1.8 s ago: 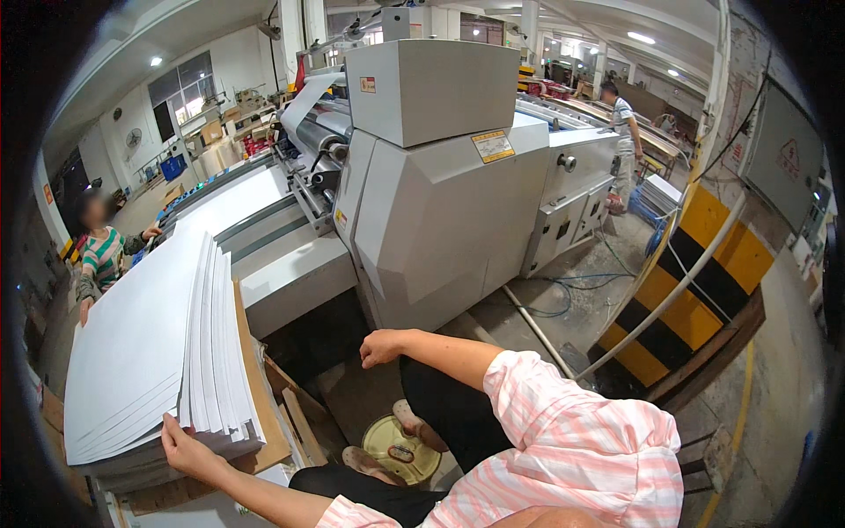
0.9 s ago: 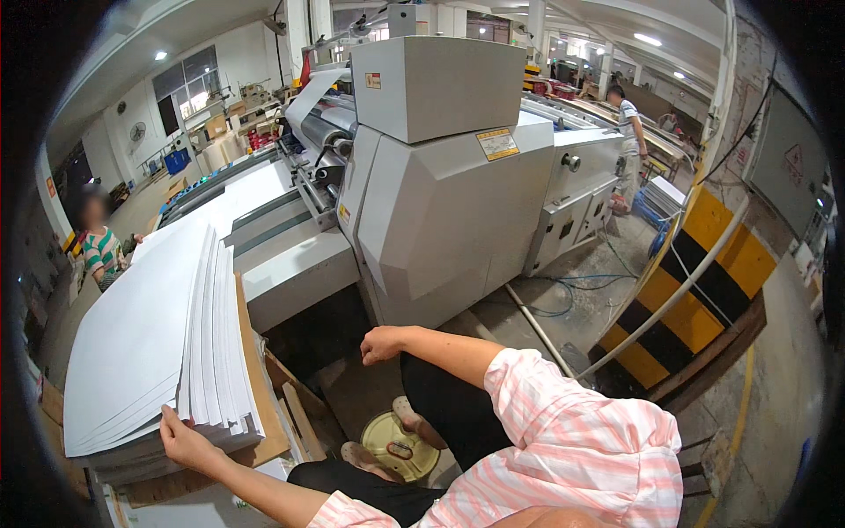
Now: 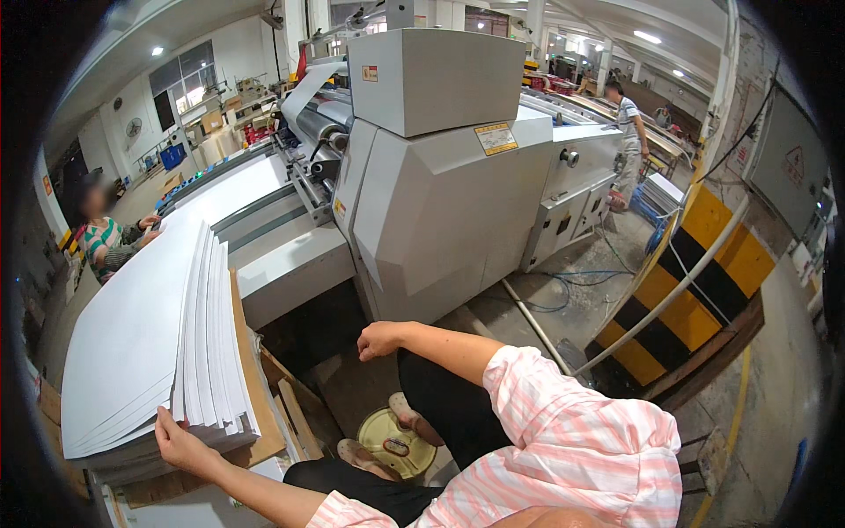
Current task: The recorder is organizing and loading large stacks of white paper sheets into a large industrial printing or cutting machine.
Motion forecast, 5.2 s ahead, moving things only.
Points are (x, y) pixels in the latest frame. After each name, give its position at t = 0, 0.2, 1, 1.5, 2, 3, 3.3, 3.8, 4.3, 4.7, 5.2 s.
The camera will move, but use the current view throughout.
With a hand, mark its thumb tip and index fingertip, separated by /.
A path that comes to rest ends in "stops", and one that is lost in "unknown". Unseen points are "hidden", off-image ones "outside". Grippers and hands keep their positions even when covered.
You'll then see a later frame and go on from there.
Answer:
bunch of large white paper sheets: (131, 334) (131, 334) (129, 335) (132, 332) (126, 355) (105, 376) (105, 379) (104, 383) (86, 384) (100, 386) (75, 394)
left hand: (157, 408)/(163, 406) (157, 408)/(163, 408) (156, 409)/(159, 408) (157, 407)/(162, 407) (164, 407)/(168, 406) (173, 398)/(173, 398) (157, 429)/(149, 421) (166, 413)/(160, 413) (168, 404)/(169, 399) (175, 402)/(179, 402) (179, 400)/(167, 395)

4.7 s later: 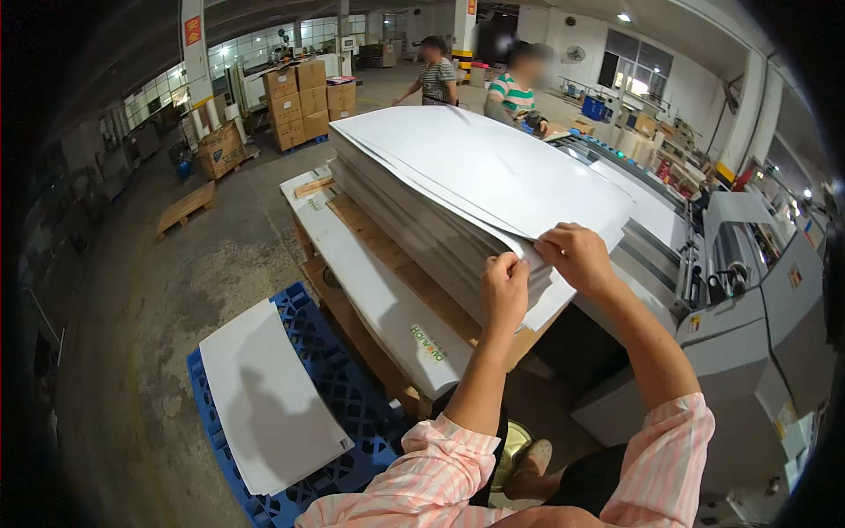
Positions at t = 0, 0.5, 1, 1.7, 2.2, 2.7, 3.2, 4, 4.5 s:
bunch of large white paper sheets: (488, 169) (470, 140) (487, 173) (493, 171) (472, 164) (480, 171) (454, 138) (449, 168) (452, 170)
left hand: (523, 261)/(518, 263) (524, 264)/(516, 247) (485, 249)/(492, 242) (522, 258)/(491, 239) (521, 260)/(520, 272) (527, 259)/(524, 263) (527, 263)/(525, 251) (518, 254)/(491, 239) (523, 246)/(526, 253)
right hand: (543, 247)/(548, 247) (559, 202)/(558, 200) (532, 256)/(542, 262) (537, 244)/(536, 248) (545, 230)/(543, 223) (544, 246)/(545, 244) (563, 202)/(563, 203) (540, 249)/(541, 250) (546, 239)/(561, 245)

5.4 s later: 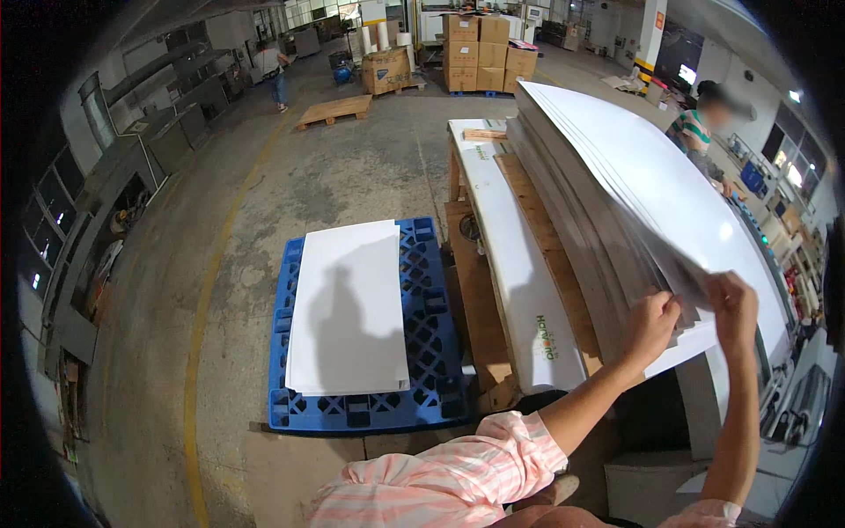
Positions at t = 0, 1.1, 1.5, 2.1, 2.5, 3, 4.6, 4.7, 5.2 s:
bunch of large white paper sheets: (647, 177) (643, 178) (651, 186) (678, 209) (671, 191) (660, 166) (652, 183) (651, 181) (659, 170)
left hand: (678, 298)/(670, 311) (682, 293)/(682, 294) (681, 311)/(683, 299) (656, 284)/(655, 274) (679, 294)/(654, 265) (682, 306)/(675, 310) (672, 292)/(656, 269) (673, 293)/(656, 269) (679, 302)/(674, 305)
right hand: (715, 288)/(713, 283) (701, 300)/(703, 292) (705, 306)/(705, 303) (684, 309)/(688, 310) (702, 308)/(707, 298) (726, 282)/(726, 284) (699, 296)/(699, 302) (702, 293)/(706, 299) (733, 266)/(731, 267)

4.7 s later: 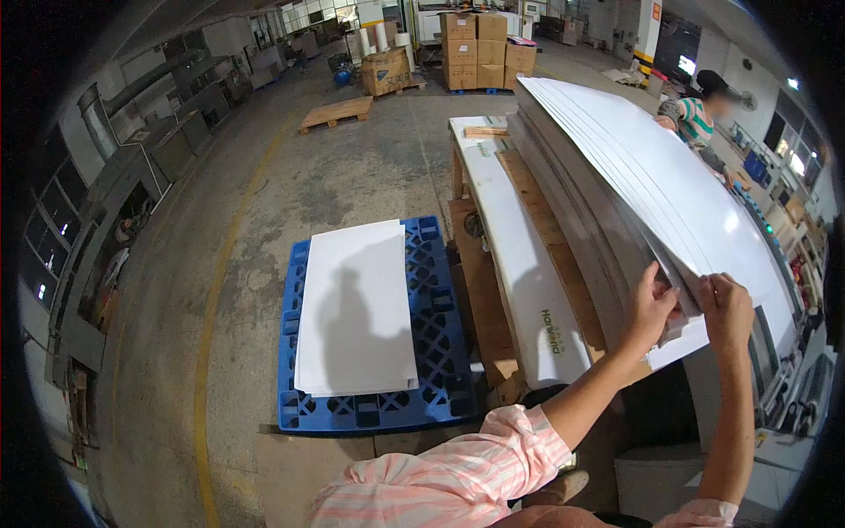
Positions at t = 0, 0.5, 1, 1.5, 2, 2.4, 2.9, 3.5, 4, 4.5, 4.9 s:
bunch of large white paper sheets: (650, 172) (657, 161) (651, 181) (703, 178) (685, 202) (685, 201) (691, 185) (680, 193) (706, 221) (712, 227) (713, 224)
left hand: (675, 284)/(658, 261) (682, 293)/(677, 296) (682, 298)/(676, 301) (676, 294)/(677, 281) (648, 267)/(647, 260) (665, 283)/(657, 264) (671, 282)/(670, 288) (676, 279)/(680, 290) (658, 269)/(661, 282) (662, 261)/(653, 265) (651, 243)/(647, 252)
right hand: (705, 283)/(709, 289) (735, 255)/(733, 256) (700, 304)/(703, 308) (730, 263)/(729, 264) (687, 302)/(691, 305) (686, 294)/(688, 293) (713, 256)/(715, 257) (693, 295)/(694, 294) (678, 316)/(682, 306) (651, 466)/(654, 465) (644, 473)/(646, 470)

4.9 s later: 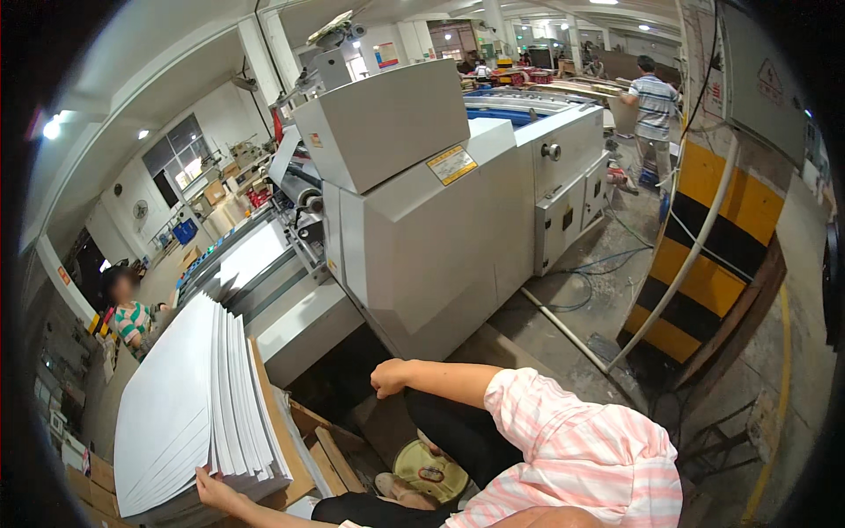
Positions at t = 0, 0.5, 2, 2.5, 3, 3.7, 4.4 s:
right hand: (382, 397)/(382, 391) (394, 388)/(394, 383) stops

